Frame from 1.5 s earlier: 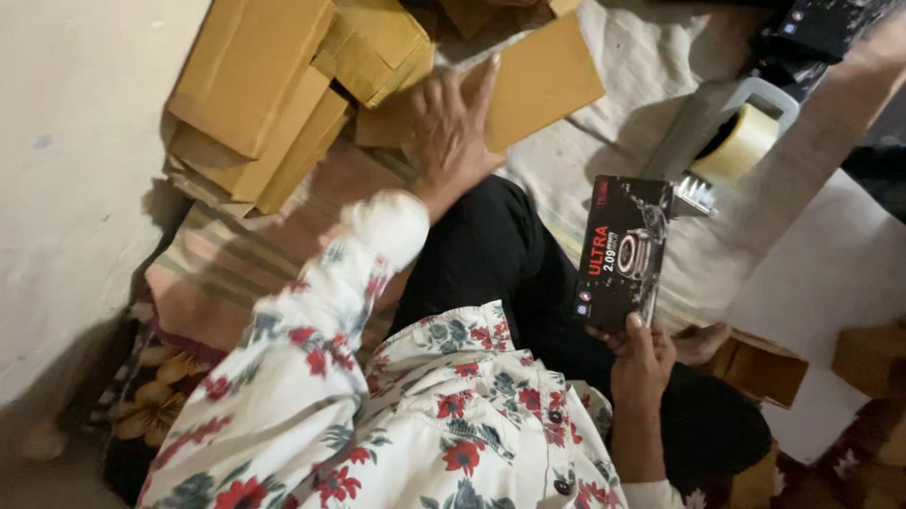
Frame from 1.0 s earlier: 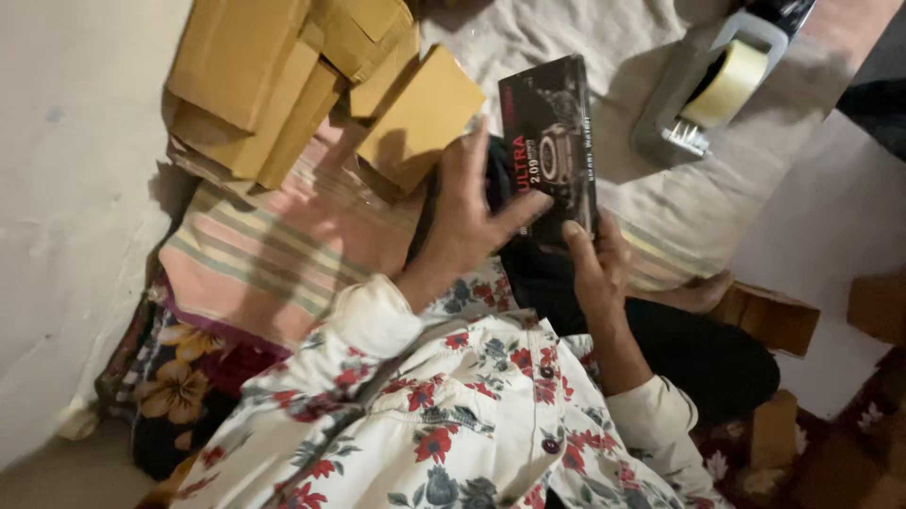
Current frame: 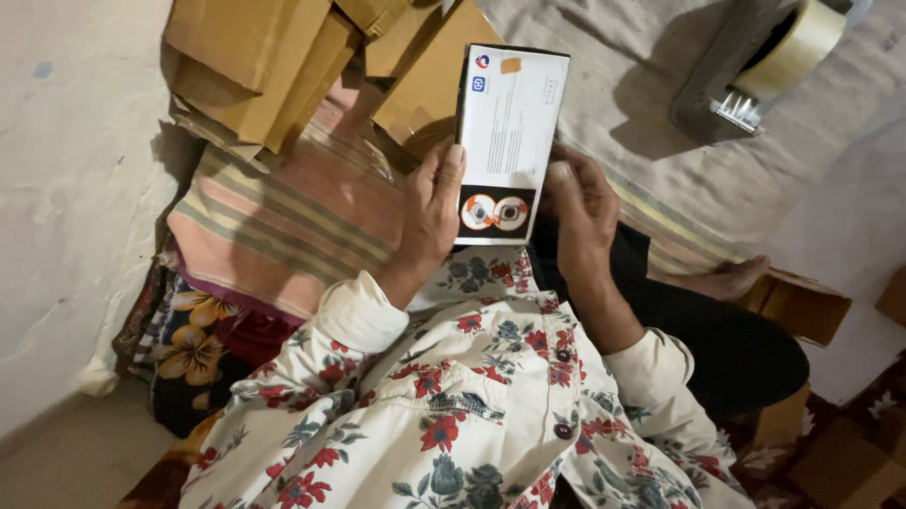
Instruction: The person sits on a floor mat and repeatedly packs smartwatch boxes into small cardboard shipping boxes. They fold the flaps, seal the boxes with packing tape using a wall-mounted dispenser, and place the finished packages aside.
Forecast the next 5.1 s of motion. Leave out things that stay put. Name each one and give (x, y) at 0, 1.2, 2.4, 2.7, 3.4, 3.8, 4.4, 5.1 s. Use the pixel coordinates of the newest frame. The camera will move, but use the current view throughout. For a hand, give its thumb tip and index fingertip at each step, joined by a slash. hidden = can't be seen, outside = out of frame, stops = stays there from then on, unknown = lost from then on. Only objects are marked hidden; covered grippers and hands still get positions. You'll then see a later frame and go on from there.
black ULTRA smartwatch box (lid): (498, 144) (466, 103) (586, 17) (631, 46) stops
white tray with smartwatch and orange strap: (507, 144) (534, 156) (698, 119) (600, 122) (596, 137) (586, 132) (591, 108) (587, 162)
left hand: (457, 150)/(478, 137) (478, 158)/(465, 152) (579, 83)/(580, 58) (538, 88)/(574, 89) (504, 75)/(555, 83) (511, 73)/(559, 78) (506, 71)/(553, 69) (562, 97)/(582, 108)
right hand: (557, 169)/(553, 147) (559, 178)/(550, 174) (668, 158)/(689, 139) (608, 167)/(622, 156) (493, 165)/(575, 89) (664, 114)/(684, 106) (604, 131)/(616, 126) (616, 145)/(616, 135)

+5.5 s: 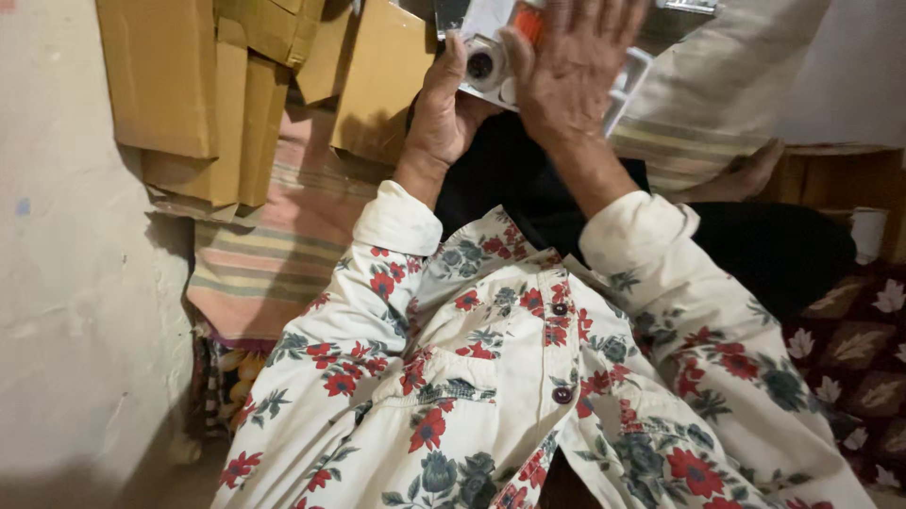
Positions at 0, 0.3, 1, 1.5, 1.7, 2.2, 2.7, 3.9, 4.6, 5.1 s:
black ULTRA smartwatch box (lid): (450, 14) (450, 14) (450, 14) (450, 14) (450, 14) (450, 14) (450, 14) outside (746, 21) (730, 41)
white tray with smartwatch and orange strap: (545, 64) (550, 39) (611, 20) (602, 38) (569, 71) (546, 23) (568, 25) (639, 35) (566, 70) hidden
left hand: (445, 46)/(489, 40) (434, 38)/(480, 22) (503, 13)/outside (534, 30)/(566, 26) (537, 40)/(562, 33) (499, 18)/outside (464, 1)/outside (481, 23)/outside (548, 82)/outside (525, 98)/(571, 12)
right hand: (509, 35)/outside (654, 50)/(651, 34) (715, 23)/(689, 29) (665, 27)/(655, 8) (617, 35)/(607, 36) (630, 56)/(619, 39) (658, 39)/(648, 22) (705, 73)/(703, 51) (646, 48)/(636, 19) (646, 49)/(621, 46)

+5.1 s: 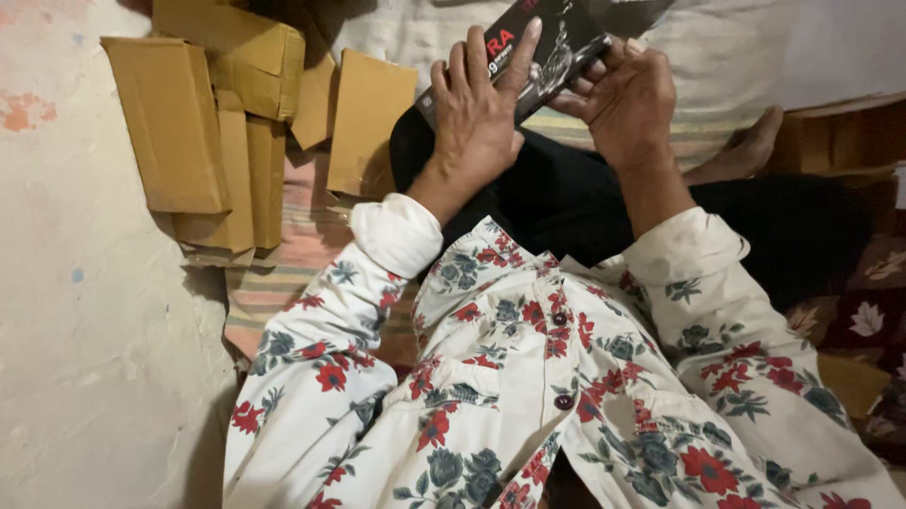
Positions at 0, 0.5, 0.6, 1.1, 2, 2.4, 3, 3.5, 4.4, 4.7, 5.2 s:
black ULTRA smartwatch box (lid): (524, 59) (518, 48) (530, 19) outside outside outside outside outside outside (633, 12) (560, 70)
small brown cardboard shipping box: (371, 123) (371, 123) (371, 123) (376, 105) (487, 48) (517, 63) (529, 174) (512, 175) (527, 183) (532, 203) (530, 207)
left hand: (509, 109)/(533, 22) (503, 122)/(503, 38) (488, 86)/(451, 6) (384, 55)/(338, 10) (450, 139)/(439, 124) (448, 140)/(438, 140) (511, 101)/(511, 71) (455, 97)/(471, 61) (477, 115)/(465, 64) (484, 118)/(474, 64) (486, 118)/(480, 67)
right hand: (616, 44)/(591, 46) (609, 55)/(602, 49) (612, 53)/(600, 49) (567, 85)/(561, 75) (593, 41)/(530, 30) (601, 28)/(575, 28) (558, 88)/(546, 90) (583, 67)/(563, 74) outside (623, 50)/(632, 23) (575, 115)/outside

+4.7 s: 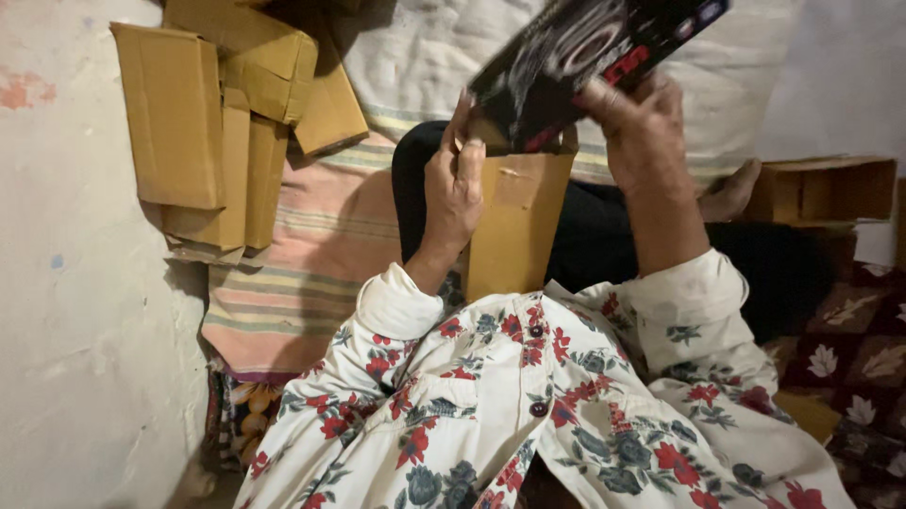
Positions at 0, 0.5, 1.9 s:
black ULTRA smartwatch box (lid): (587, 49) (531, 95) hidden
left hand: (472, 142)/(465, 96) (474, 142)/(470, 99) (479, 148)/(457, 127)
right hand: (592, 87)/(600, 65) (553, 142)/(582, 28) (565, 141)/(554, 121)

